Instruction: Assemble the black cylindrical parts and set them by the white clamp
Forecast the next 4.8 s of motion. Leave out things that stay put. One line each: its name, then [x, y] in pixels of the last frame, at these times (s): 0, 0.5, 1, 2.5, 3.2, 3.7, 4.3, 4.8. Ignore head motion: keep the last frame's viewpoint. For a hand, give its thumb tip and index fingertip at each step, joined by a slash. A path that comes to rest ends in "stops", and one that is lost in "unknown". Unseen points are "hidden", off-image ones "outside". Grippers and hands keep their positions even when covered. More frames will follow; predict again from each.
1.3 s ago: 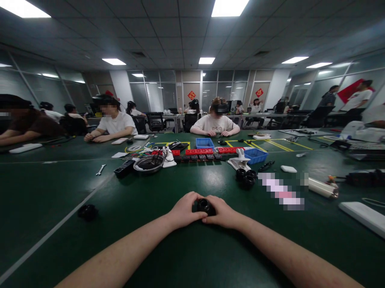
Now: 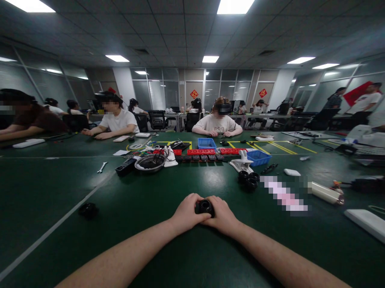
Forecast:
right hand: [202, 220]/[205, 206] [209, 220]/[205, 211] [208, 221]/[208, 211] [209, 223]/[207, 214] [208, 226]/[203, 212] [210, 224]/[205, 215] [203, 219]/[211, 214] [210, 229]/[205, 215]

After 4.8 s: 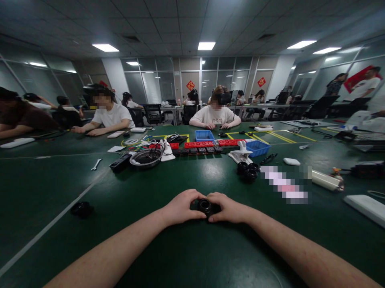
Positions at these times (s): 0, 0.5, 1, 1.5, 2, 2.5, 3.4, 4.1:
left hand: [205, 217]/[208, 202] [206, 217]/[207, 202] [208, 211]/[200, 200] [206, 222]/[207, 205] [206, 222]/[207, 205] [208, 215]/[201, 202] [205, 220]/[207, 204] [208, 212]/[202, 201]
right hand: [209, 223]/[204, 209] [210, 221]/[207, 210] [202, 213]/[210, 207] [211, 225]/[203, 210] [210, 224]/[206, 211] [202, 219]/[210, 208] [209, 224]/[204, 213] [201, 216]/[207, 205]

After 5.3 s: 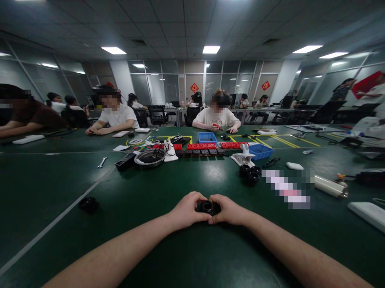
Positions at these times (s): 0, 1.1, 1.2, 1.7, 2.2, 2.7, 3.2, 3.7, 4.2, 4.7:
right hand: [210, 224]/[212, 210] [211, 223]/[206, 212] [211, 223]/[206, 212] [210, 225]/[211, 211] [203, 224]/[206, 205] [210, 225]/[203, 211] [210, 225]/[207, 213] [204, 215]/[211, 207] [211, 224]/[207, 211] [211, 223]/[207, 213]

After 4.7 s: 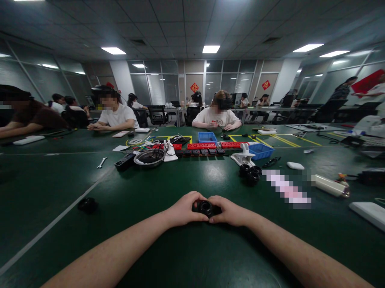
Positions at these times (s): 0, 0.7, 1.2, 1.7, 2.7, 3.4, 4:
right hand: [210, 223]/[207, 213] [208, 224]/[212, 210] [203, 220]/[206, 205] [211, 224]/[206, 212] [201, 219]/[209, 206] [211, 227]/[206, 215] [205, 223]/[211, 209]

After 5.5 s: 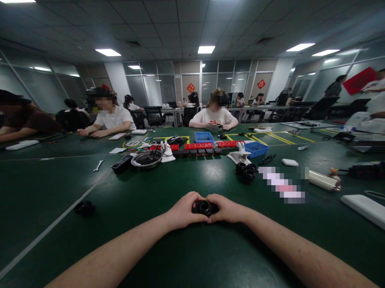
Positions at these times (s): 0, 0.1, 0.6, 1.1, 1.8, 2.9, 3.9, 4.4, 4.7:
left hand: [208, 220]/[204, 205] [209, 221]/[204, 206] [209, 211]/[201, 201] [206, 219]/[206, 204] [208, 221]/[206, 206] [205, 219]/[205, 202] [208, 213]/[202, 201] [206, 219]/[205, 203] [206, 218]/[205, 203]
right hand: [208, 224]/[205, 210] [208, 225]/[207, 210] [201, 211]/[208, 205] [210, 223]/[204, 211] [209, 223]/[210, 210] [208, 221]/[204, 210] [200, 219]/[203, 202] [208, 221]/[204, 212] [208, 221]/[204, 212]

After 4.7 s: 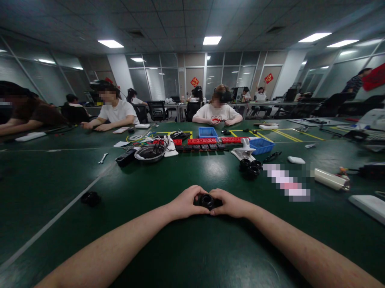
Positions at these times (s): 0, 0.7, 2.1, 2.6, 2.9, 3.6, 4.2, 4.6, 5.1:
left hand: [208, 213]/[208, 198] [210, 205]/[202, 194] [211, 213]/[206, 198] [209, 206]/[205, 194] [210, 210]/[209, 193] [208, 206]/[208, 193] [209, 202]/[204, 192] [207, 210]/[207, 196] [209, 211]/[207, 197]
right hand: [211, 215]/[207, 206] [202, 207]/[211, 200] [208, 216]/[212, 203] [203, 214]/[205, 194] [209, 214]/[204, 197] [210, 209]/[207, 201] [201, 208]/[207, 194] [211, 213]/[206, 204] [210, 215]/[210, 203]

